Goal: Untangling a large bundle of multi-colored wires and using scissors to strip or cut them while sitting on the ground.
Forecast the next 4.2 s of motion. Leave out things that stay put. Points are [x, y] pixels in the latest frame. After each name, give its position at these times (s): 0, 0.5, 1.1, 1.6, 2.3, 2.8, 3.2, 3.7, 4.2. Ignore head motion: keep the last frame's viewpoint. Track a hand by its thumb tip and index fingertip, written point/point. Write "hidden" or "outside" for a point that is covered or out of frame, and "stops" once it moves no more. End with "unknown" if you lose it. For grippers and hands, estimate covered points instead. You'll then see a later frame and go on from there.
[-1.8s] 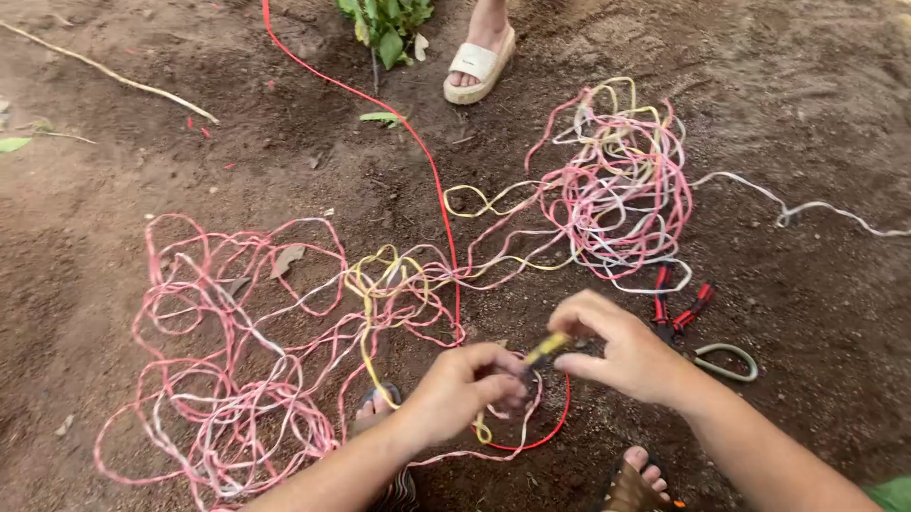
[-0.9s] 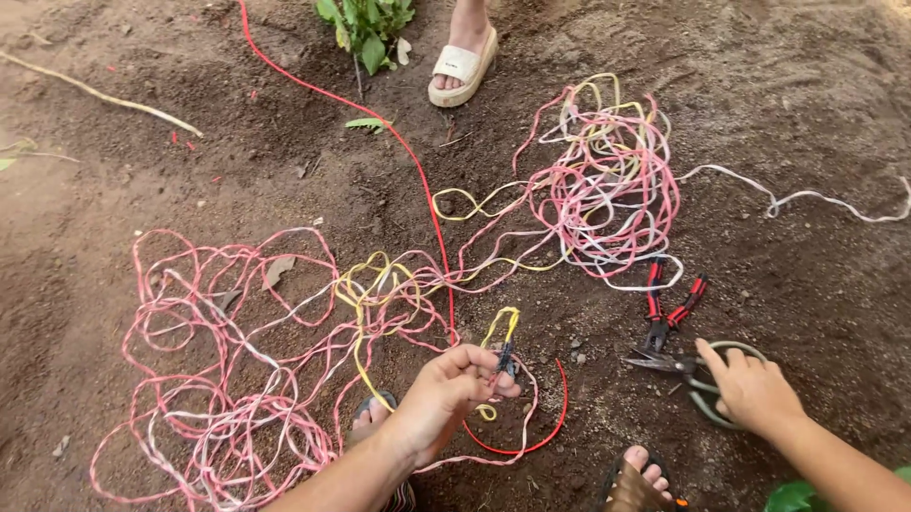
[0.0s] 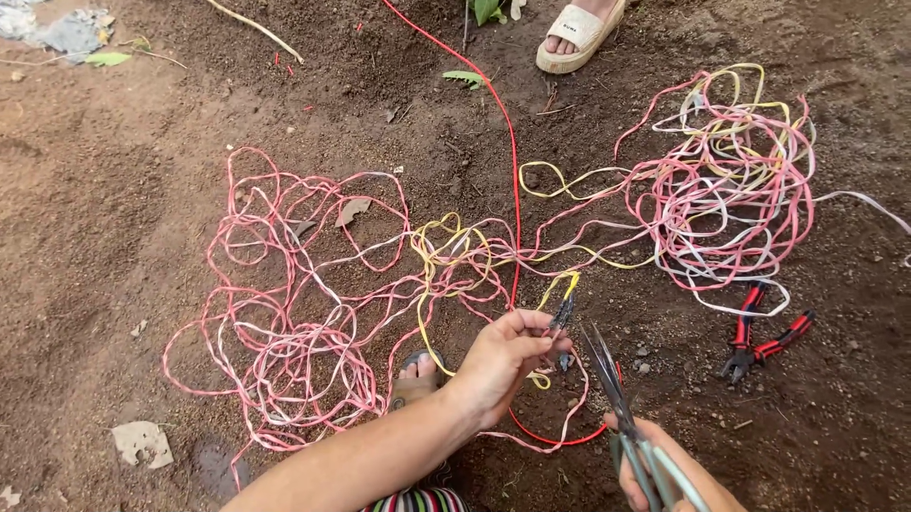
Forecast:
green-handled metal scissors: [629, 427] [610, 399] [636, 379] [639, 378] [648, 381] [645, 388] [663, 390] [663, 376] [672, 397]
pink and yellow wire with black taped splice: [564, 313] [558, 309] [555, 309] [559, 310] [562, 314] [559, 314] [567, 317] [574, 323] [583, 336]
left hand: [545, 342]/[552, 323] [544, 339]/[548, 318] [540, 340]/[547, 322] [546, 341]/[550, 325] [548, 349]/[552, 333] [548, 351]/[550, 333] [559, 346]/[568, 345] [566, 361]/[572, 356] [569, 375]/[570, 375]
right hand: [690, 489]/[605, 416] [617, 450]/[634, 385] [621, 429]/[668, 359] [633, 424]/[663, 350] [663, 409]/[676, 350] [649, 445]/[668, 371] [656, 472]/[675, 368] [660, 423]/[684, 343] [670, 421]/[696, 359]

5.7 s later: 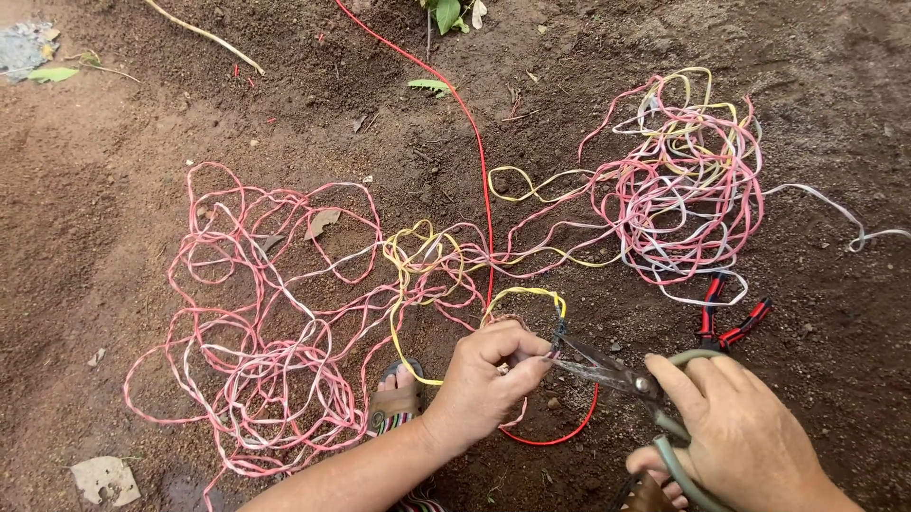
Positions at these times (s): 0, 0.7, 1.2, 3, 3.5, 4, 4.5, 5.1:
green-handled metal scissors: [645, 385] [644, 417] [670, 440] [685, 361] [685, 361] [685, 361] [646, 358] [649, 374]
pink and yellow wire with black taped splice: [558, 334] [552, 336] [563, 330] hidden hidden [509, 394] [520, 376] [519, 353]
left hand: [541, 365]/[547, 366] [539, 362]/[547, 365] [541, 370]/[560, 351] [580, 445]/[587, 434] unknown
right hand: [624, 462]/[658, 357] [624, 449]/[630, 401] [673, 440]/[633, 459] outside outside outside [663, 389]/[653, 349] [636, 403]/[651, 356]

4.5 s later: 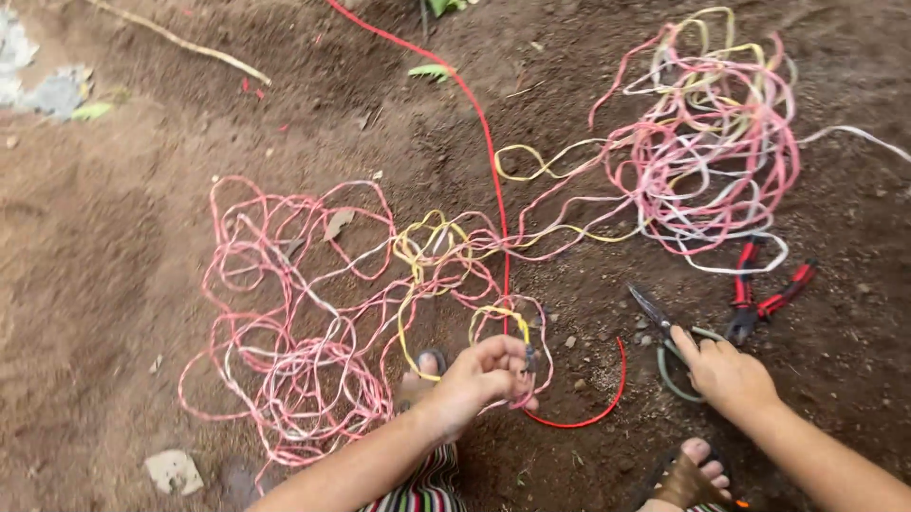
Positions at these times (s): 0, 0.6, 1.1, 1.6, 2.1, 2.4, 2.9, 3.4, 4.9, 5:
green-handled metal scissors: [672, 336] [668, 352] [612, 384] [599, 383] [601, 384] [605, 386] [606, 383] [604, 381] [597, 380] [593, 379]
pink and yellow wire with black taped splice: [530, 358] [527, 336] [539, 342] [542, 344] [544, 345] [544, 345] [552, 348] [551, 343] [544, 343] [542, 342]
left hand: [518, 385]/[528, 358] [516, 364]/[528, 335] [523, 381]/[538, 345] [525, 387]/[540, 345] [523, 392]/[541, 349] [522, 390]/[539, 348] [532, 400]/[548, 351] [532, 395]/[548, 345] [525, 374]/[536, 343] [525, 376]/[534, 344]
right hand: [694, 367]/[682, 326] [658, 382]/[677, 333] [633, 489]/[632, 347] [630, 441]/[621, 341] [643, 410]/[629, 341] [642, 415]/[632, 344] [631, 448]/[621, 338] [625, 419]/[625, 334] [593, 473]/[603, 346] [583, 459]/[602, 346]

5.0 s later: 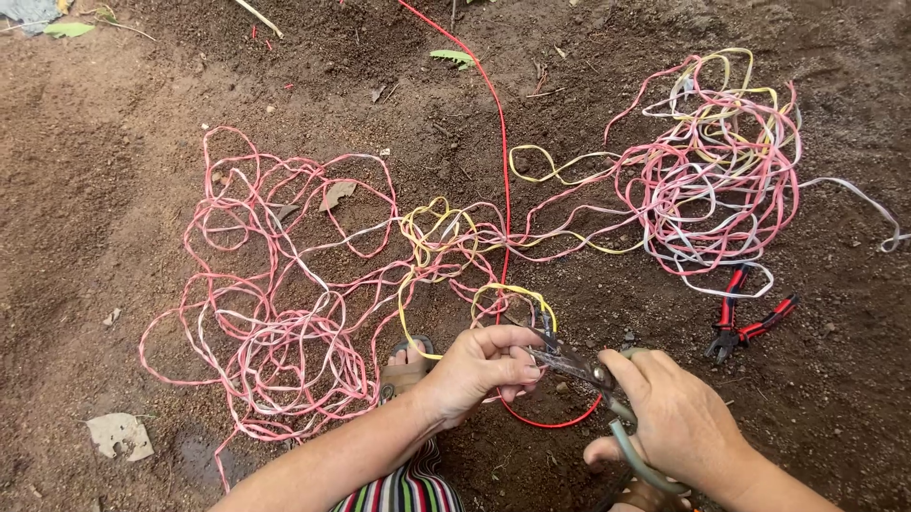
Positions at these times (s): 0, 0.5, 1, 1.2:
green-handled metal scissors: [606, 381] [600, 375] [633, 345] [634, 367]
pink and yellow wire with black taped splice: [549, 341] [544, 339] [527, 313] [526, 317]
left hand: [531, 374]/[540, 344] [528, 369]/[537, 342] [500, 336]/[522, 311] [502, 340]/[519, 319]
right hand: [581, 460]/[606, 350] [578, 434]/[607, 351] [616, 372]/[646, 331] [630, 390]/[647, 354]

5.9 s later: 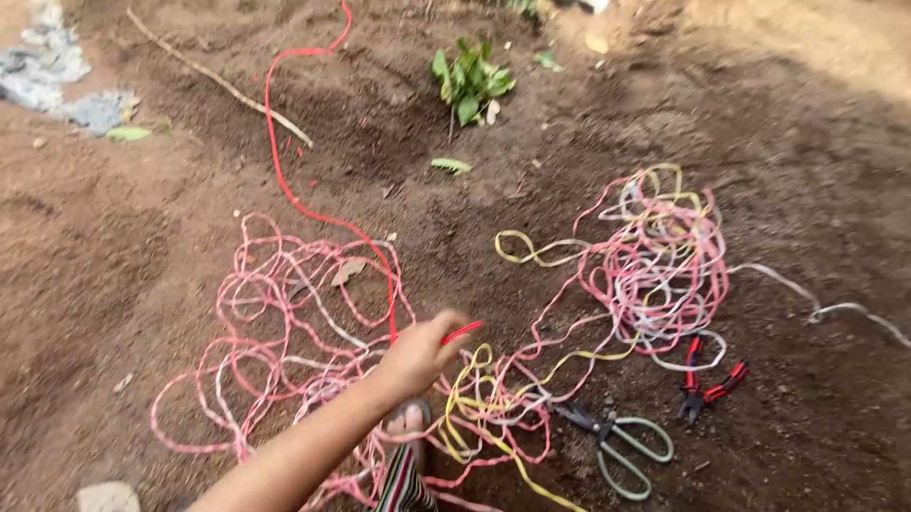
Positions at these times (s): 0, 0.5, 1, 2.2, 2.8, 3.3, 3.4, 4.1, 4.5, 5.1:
green-handled metal scissors: [606, 431] [606, 431] [606, 431] [606, 431] [606, 431] [618, 447] [644, 463] [569, 469] [555, 468] [524, 470]
pink and yellow wire with black taped splice: hidden hidden hidden [883, 460] [474, 321] [494, 392] [492, 387] [473, 363] [468, 360] [456, 356]
long red wire: [342, 225] [391, 215] [400, 227] [421, 238] [410, 235] stops
left hand: [474, 348]/[473, 325] [743, 246]/[785, 244] [748, 263]/[800, 264] [844, 429]/[822, 387] [475, 344]/[486, 325] [499, 420]/[510, 403] [495, 415]/[503, 405] [479, 392]/[490, 354] [467, 390]/[484, 349] [461, 385]/[475, 363]

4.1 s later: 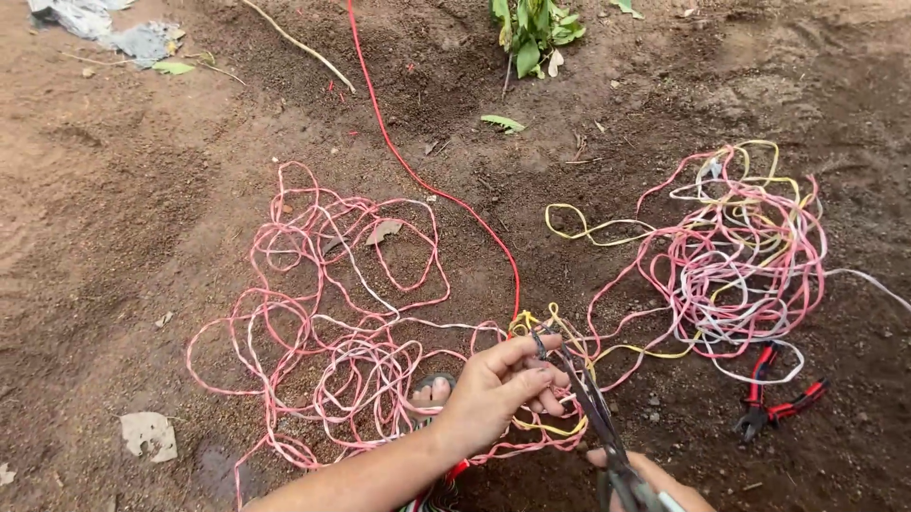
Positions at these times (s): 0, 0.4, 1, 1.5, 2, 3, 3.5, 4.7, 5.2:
green-handled metal scissors: [618, 462] [599, 458] [565, 453] [531, 457] [534, 445] [799, 392] [634, 394] [586, 375] [604, 393]
pink and yellow wire with black taped splice: [541, 343] [538, 340] [524, 334] [514, 331] [523, 322] [509, 326] [522, 340] [560, 361] [548, 343]
left hand: [547, 375]/[559, 336] [535, 371]/[556, 330] [528, 364]/[544, 344] [522, 354]/[525, 348] [519, 352]/[543, 325] [503, 352]/[530, 328] [529, 365]/[530, 303] [534, 378]/[555, 353] [520, 355]/[527, 359]
right hand: [627, 490]/[593, 457] [621, 487]/[578, 467] [574, 474]/[537, 461] [517, 481]/[501, 459] [545, 464]/[504, 441] [786, 428]/[735, 391] [589, 404]/[611, 349] [571, 380]/[602, 335] [582, 401]/[589, 341]

